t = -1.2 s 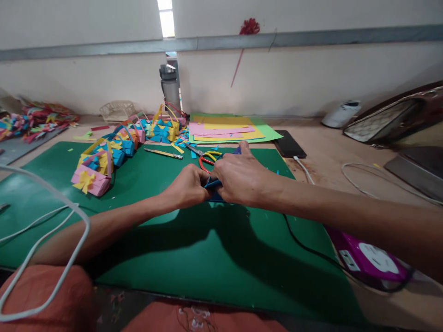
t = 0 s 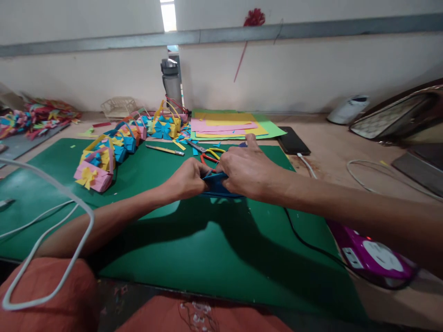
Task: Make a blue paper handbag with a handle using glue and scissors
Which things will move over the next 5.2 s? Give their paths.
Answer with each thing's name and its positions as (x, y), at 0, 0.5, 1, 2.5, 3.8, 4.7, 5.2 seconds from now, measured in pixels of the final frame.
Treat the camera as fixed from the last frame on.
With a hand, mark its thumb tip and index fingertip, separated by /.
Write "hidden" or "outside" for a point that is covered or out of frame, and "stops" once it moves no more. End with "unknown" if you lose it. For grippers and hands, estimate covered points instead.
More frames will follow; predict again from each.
blue paper handbag: (220, 185) (220, 189) (221, 187) (223, 178) (229, 187) (227, 183) (224, 184)
left hand: (210, 188)/(211, 192) (203, 188)/(205, 191) (208, 187)/(208, 191) (219, 179)/(225, 170) (227, 198)/(210, 209) (232, 199)/(216, 210) (230, 199)/(220, 209)
right hand: (236, 176)/(231, 185) (232, 177)/(228, 186) (232, 174)/(228, 183) (259, 190)/(257, 183) (241, 188)/(243, 204) (239, 195)/(238, 209) (239, 200)/(236, 211)

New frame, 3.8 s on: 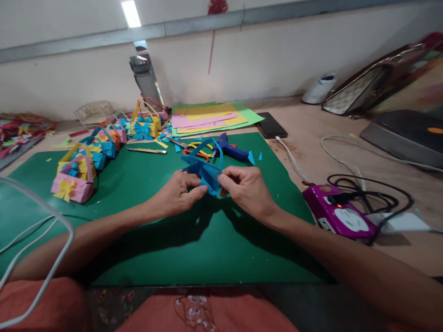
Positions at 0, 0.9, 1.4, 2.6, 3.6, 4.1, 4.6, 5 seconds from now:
left hand: (207, 187)/(191, 200) (210, 187)/(197, 200) (209, 187)/(202, 199) (207, 184)/(210, 191) (209, 195)/(198, 206) (208, 193)/(197, 206) (208, 192)/(209, 194) (207, 189)/(209, 192)
right hand: (219, 176)/(222, 190) (218, 182)/(218, 196) (219, 187)/(217, 198) (218, 183)/(216, 193) (217, 185)/(219, 198) (217, 190)/(221, 202) (215, 190)/(217, 200) (215, 190)/(215, 199)

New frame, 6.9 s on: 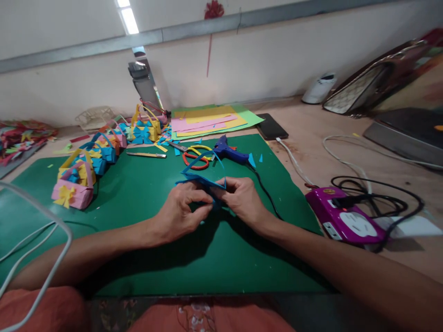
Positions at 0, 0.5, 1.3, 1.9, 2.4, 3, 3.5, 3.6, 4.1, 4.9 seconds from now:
blue paper handbag: (206, 185) (205, 187) (203, 185) (201, 183) (199, 181) (198, 181) (197, 184) (198, 190) (196, 195) (191, 196)
left hand: (210, 203)/(213, 207) (210, 205)/(213, 210) (209, 203)/(213, 209) (206, 196)/(209, 200) (206, 195)/(210, 199) (208, 195)/(214, 198) (201, 187)/(210, 187) (195, 178)/(202, 177) (192, 188)/(194, 191) (178, 187)/(179, 195)
right hand: (207, 186)/(211, 193) (204, 184)/(214, 192) (208, 183)/(212, 190) (214, 196)/(207, 198) (217, 198)/(211, 207) (212, 196)/(217, 209) (216, 189)/(213, 193) (217, 188)/(213, 192) (217, 194)/(211, 198) (213, 196)/(209, 200)

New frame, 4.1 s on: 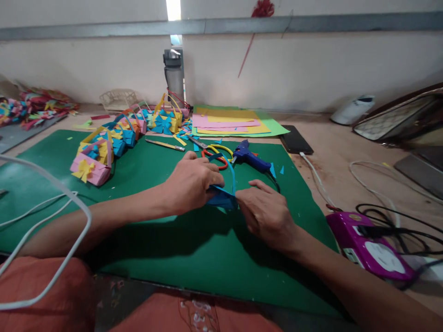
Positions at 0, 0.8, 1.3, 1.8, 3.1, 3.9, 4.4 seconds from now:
blue paper handbag: (217, 196) (214, 196) (214, 195) (216, 196) (211, 208) (206, 220) (206, 222)
left hand: (214, 187)/(215, 191) (202, 184)/(201, 192) (204, 184)/(198, 193) (212, 188)/(207, 197) (211, 197)/(201, 200) (198, 218)/(207, 214) (196, 219)/(200, 216)
right hand: (240, 199)/(233, 202) (238, 201)/(230, 204) (240, 194)/(238, 207) (235, 204)/(231, 203) (232, 205)/(236, 218) (233, 211)/(240, 218) (232, 209)/(233, 217)

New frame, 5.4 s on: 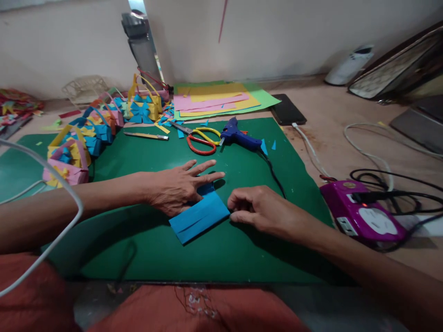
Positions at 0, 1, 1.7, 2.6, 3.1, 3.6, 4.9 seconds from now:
blue paper handbag: (199, 213) (198, 211) (202, 214) (203, 219) (196, 217) (197, 211) (208, 161)
left hand: (193, 209)/(191, 206) (185, 206)/(198, 203) (197, 212)/(196, 208) (206, 214)/(209, 212) (199, 212)/(201, 207) (195, 204)/(208, 204) (199, 176)/(199, 154)
right hand: (232, 214)/(233, 215) (226, 212)/(230, 214) (228, 220)/(235, 217) (228, 223)/(235, 218) (220, 209)/(220, 201) (215, 200)/(217, 205) (221, 176)/(226, 154)

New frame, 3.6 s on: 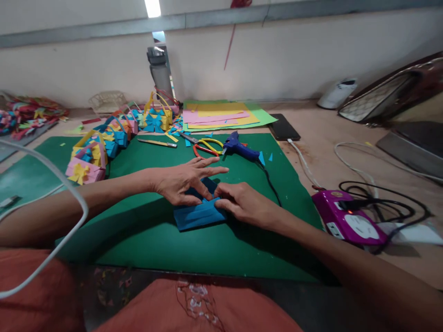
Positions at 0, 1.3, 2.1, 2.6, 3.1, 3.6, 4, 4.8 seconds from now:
blue paper handbag: (200, 209) (212, 165) (214, 170) (219, 172) (219, 170) (217, 171) (218, 170) (214, 174)
left hand: (199, 203)/(211, 204) (205, 176)/(205, 159) (205, 178)/(206, 175) (201, 177)/(211, 174) (195, 170)/(205, 172) (197, 170)/(201, 174) (199, 173)/(202, 170) (198, 171)/(206, 173)
right hand: (216, 201)/(218, 205) (223, 178)/(228, 161) (226, 183)/(220, 170) (228, 173)/(221, 169) (231, 171)/(223, 165) (229, 181)/(222, 168) (230, 180)/(224, 165) (233, 174)/(241, 158)

